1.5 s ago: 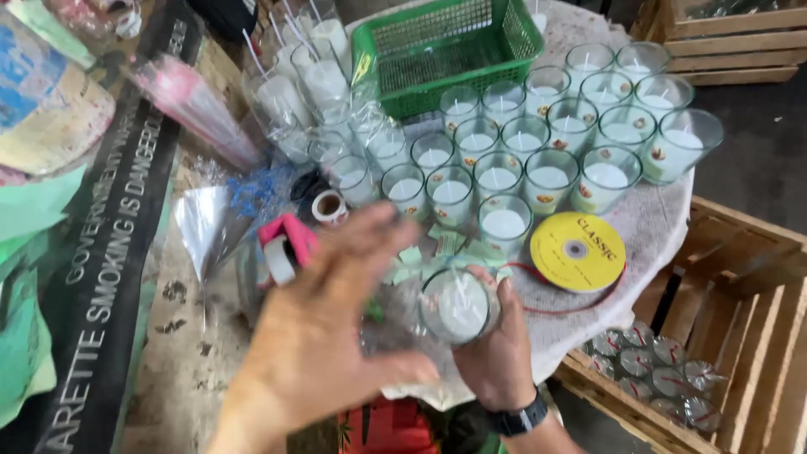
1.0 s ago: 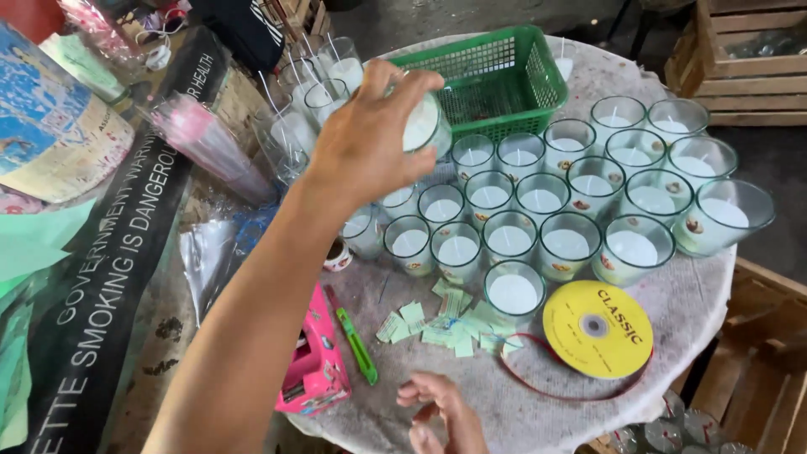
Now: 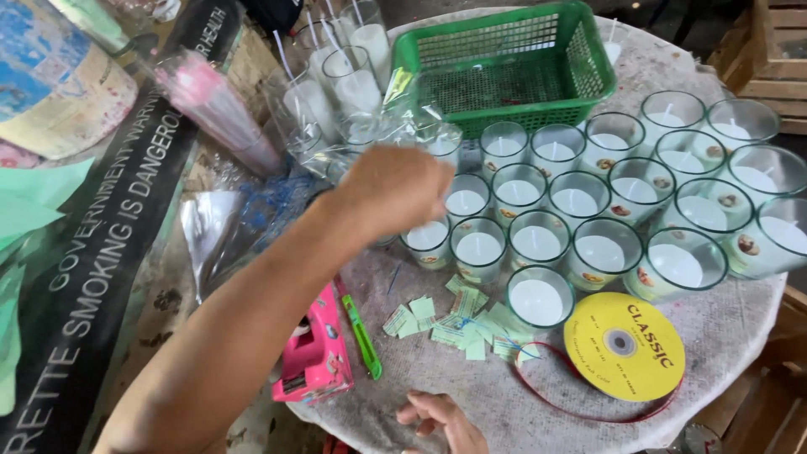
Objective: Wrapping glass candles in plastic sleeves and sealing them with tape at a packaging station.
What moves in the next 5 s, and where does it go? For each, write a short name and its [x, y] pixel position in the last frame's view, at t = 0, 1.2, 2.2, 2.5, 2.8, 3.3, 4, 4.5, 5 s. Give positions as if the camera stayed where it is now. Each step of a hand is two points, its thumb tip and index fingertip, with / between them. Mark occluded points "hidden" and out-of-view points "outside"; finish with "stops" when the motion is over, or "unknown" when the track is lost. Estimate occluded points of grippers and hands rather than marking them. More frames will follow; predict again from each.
glass candle with sticker: [427, 242] [450, 406] [434, 400] [438, 396] [440, 393] [432, 400] [431, 406] [431, 404] [434, 399]
left hand: [433, 204]/[427, 207] [308, 410]/[310, 407] [225, 290]/[224, 293] [246, 298]/[231, 294] [256, 289]/[250, 298] [246, 295]/[242, 291] [201, 269]/[219, 269] [208, 223]/[208, 229] [213, 212]/[201, 232]
right hand: [417, 438]/[413, 394] [412, 440]/[480, 381] [403, 429]/[460, 371] [406, 427]/[465, 369] [410, 431]/[468, 363] [401, 445]/[458, 372] [405, 443]/[456, 377] [407, 437]/[463, 369] [416, 434]/[466, 367]

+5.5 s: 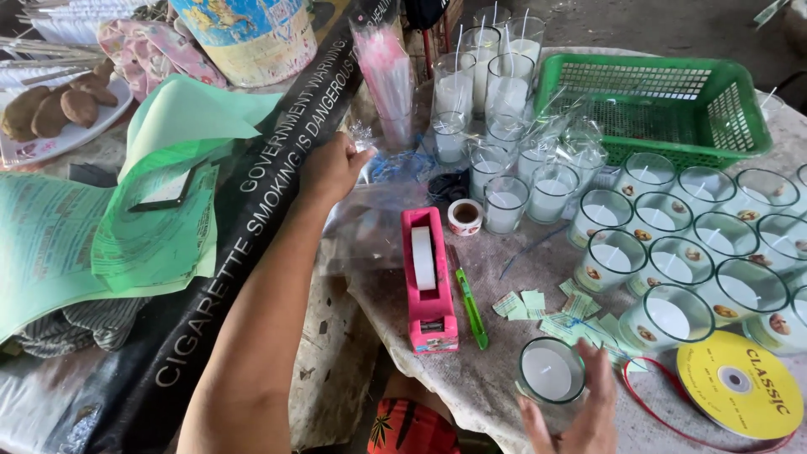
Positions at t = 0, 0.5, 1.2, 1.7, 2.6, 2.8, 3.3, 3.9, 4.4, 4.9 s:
glass candle with sticker: [550, 373] [550, 373] [550, 373] [550, 373] [550, 373] [550, 373] [550, 373] outside outside outside
clear plastic sheet: [366, 208] [364, 217] [315, 187] outside outside outside outside outside outside outside
left hand: [373, 151]/[351, 157] [369, 161]/[374, 179] [291, 93]/[298, 118] outside outside outside outside outside [399, 433]/[419, 410] outside/[361, 439]
right hand: [524, 397]/[604, 349] [374, 394]/[372, 345] [339, 288]/[355, 245] outside/[533, 449] outside outside [518, 413]/[592, 362] outside outside outside

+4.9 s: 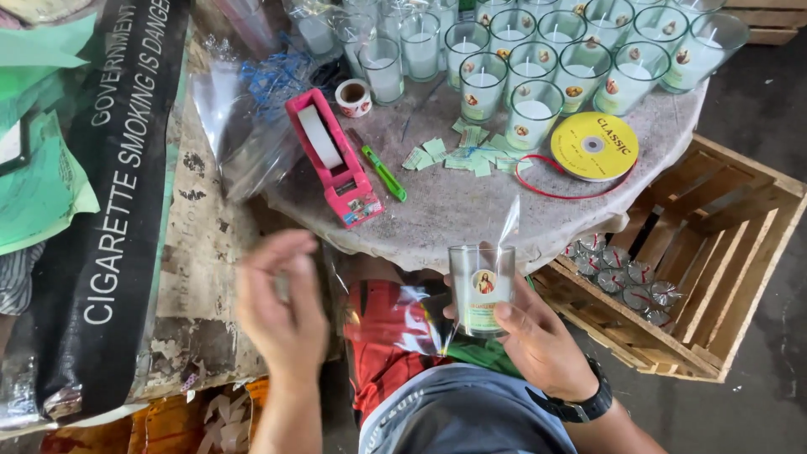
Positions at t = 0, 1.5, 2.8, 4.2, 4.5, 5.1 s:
glass candle with sticker: [483, 289] [471, 302] [420, 258] [477, 349] [473, 340] [515, 326]
clear plastic sheet: [429, 288] [442, 293] [408, 242] [464, 351] [459, 343] [492, 309]
left hand: [296, 254]/[295, 238] [423, 289]/[399, 236] [351, 202]/[352, 202] [485, 353]/[503, 315] [487, 341]/[478, 340] [409, 301]/[414, 249]
right hand: [499, 305]/[484, 248] [482, 338]/[482, 262] [428, 283]/[409, 244] [485, 378]/[453, 306] [475, 375]/[454, 280] [559, 371]/[529, 258]

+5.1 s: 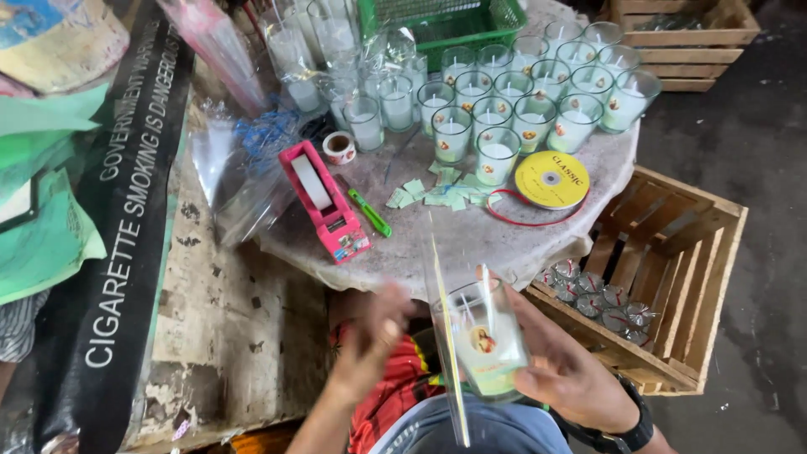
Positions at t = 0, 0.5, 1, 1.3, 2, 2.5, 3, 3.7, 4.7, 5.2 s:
glass candle with sticker: [485, 340] [527, 308] [503, 313] [503, 319] [489, 313] [472, 323] [472, 340] [493, 310] [481, 306] [485, 305]
clear plastic sheet: [460, 322] [467, 316] [449, 292] [460, 285] [474, 287] [470, 285] [464, 310] [478, 288] [476, 274] [477, 268]
left hand: [391, 327]/[394, 281] [368, 280]/[382, 285] [368, 246]/[373, 274] [398, 236]/[399, 235] [419, 246]/[413, 230] [423, 261]/[426, 251] [347, 242]/[382, 209] [428, 292]/[413, 295] [458, 310]/[440, 312] [453, 300]/[439, 313]
right hand: [516, 366]/[490, 277] [552, 334]/[522, 243] [547, 294]/[472, 274] [532, 291]/[474, 282] [537, 288]/[473, 281] [482, 317]/[452, 295] [484, 323]/[439, 326] [511, 308]/[477, 275] [506, 280]/[468, 270] [513, 286]/[470, 284]

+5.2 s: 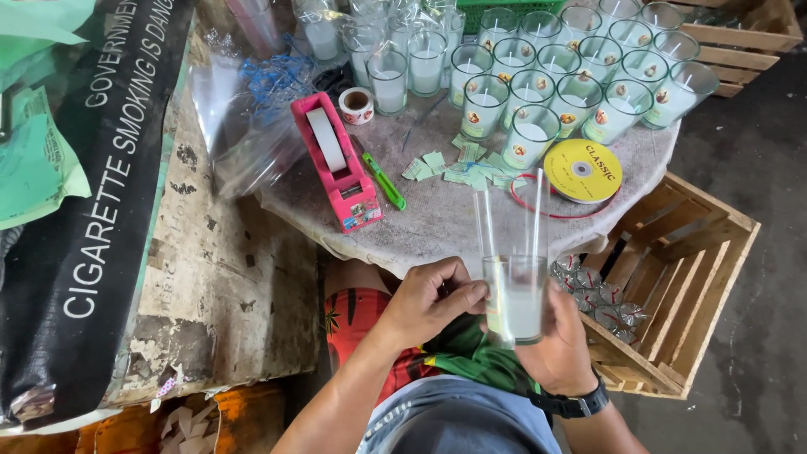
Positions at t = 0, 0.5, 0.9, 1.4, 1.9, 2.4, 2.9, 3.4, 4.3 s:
glass candle with sticker: [516, 299] [516, 299] [507, 292] [503, 287] [408, 219] [416, 231] [488, 272] [507, 279] [528, 294]
clear plastic sheet: [513, 259] [513, 257] [503, 252] [510, 250] [416, 190] [425, 202] [487, 231] [509, 234] [531, 251]
left hand: [485, 290]/[466, 301] [492, 309]/[475, 314] [490, 305]/[468, 314] [416, 265]/[418, 277] [345, 172]/[340, 181] [355, 217]/[348, 218] [360, 242]/[371, 253] [490, 288]/[460, 290] [514, 303]/[512, 261]
right hand: [552, 283]/[500, 273] [552, 283]/[507, 261] [514, 311]/[513, 272] [501, 304]/[475, 263] [410, 224]/[386, 202] [418, 233]/[401, 210] [492, 285]/[467, 240] [493, 304]/[498, 233] [558, 279]/[518, 266]

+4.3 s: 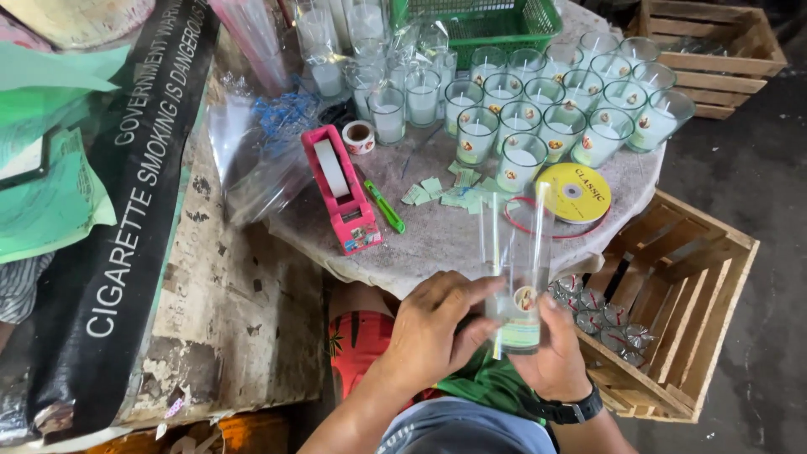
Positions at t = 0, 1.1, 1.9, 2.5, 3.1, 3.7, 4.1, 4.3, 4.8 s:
glass candle with sticker: [516, 311] [473, 223] [470, 226] [473, 227] [473, 227] [473, 227] [473, 227] [473, 227] [480, 223]
clear plastic sheet: [516, 271] [470, 240] [462, 248] [469, 240] [469, 240] [469, 240] [469, 240] [469, 240] [476, 235]
left hand: [499, 319]/[496, 280] [469, 255]/[439, 246] [483, 293]/[462, 250] [344, 228]/[324, 213] [337, 204]/[342, 208] [352, 255]/[345, 258] [319, 258]/[319, 262] [415, 267]/[421, 265] [474, 234]/[488, 230]
right hand: [543, 297]/[506, 286] [480, 243]/[486, 186] [467, 242]/[483, 204] [489, 234]/[491, 230] [361, 309]/[339, 275] [367, 313]/[355, 286] [439, 321]/[428, 306] [497, 246]/[505, 202] [480, 264]/[512, 182]

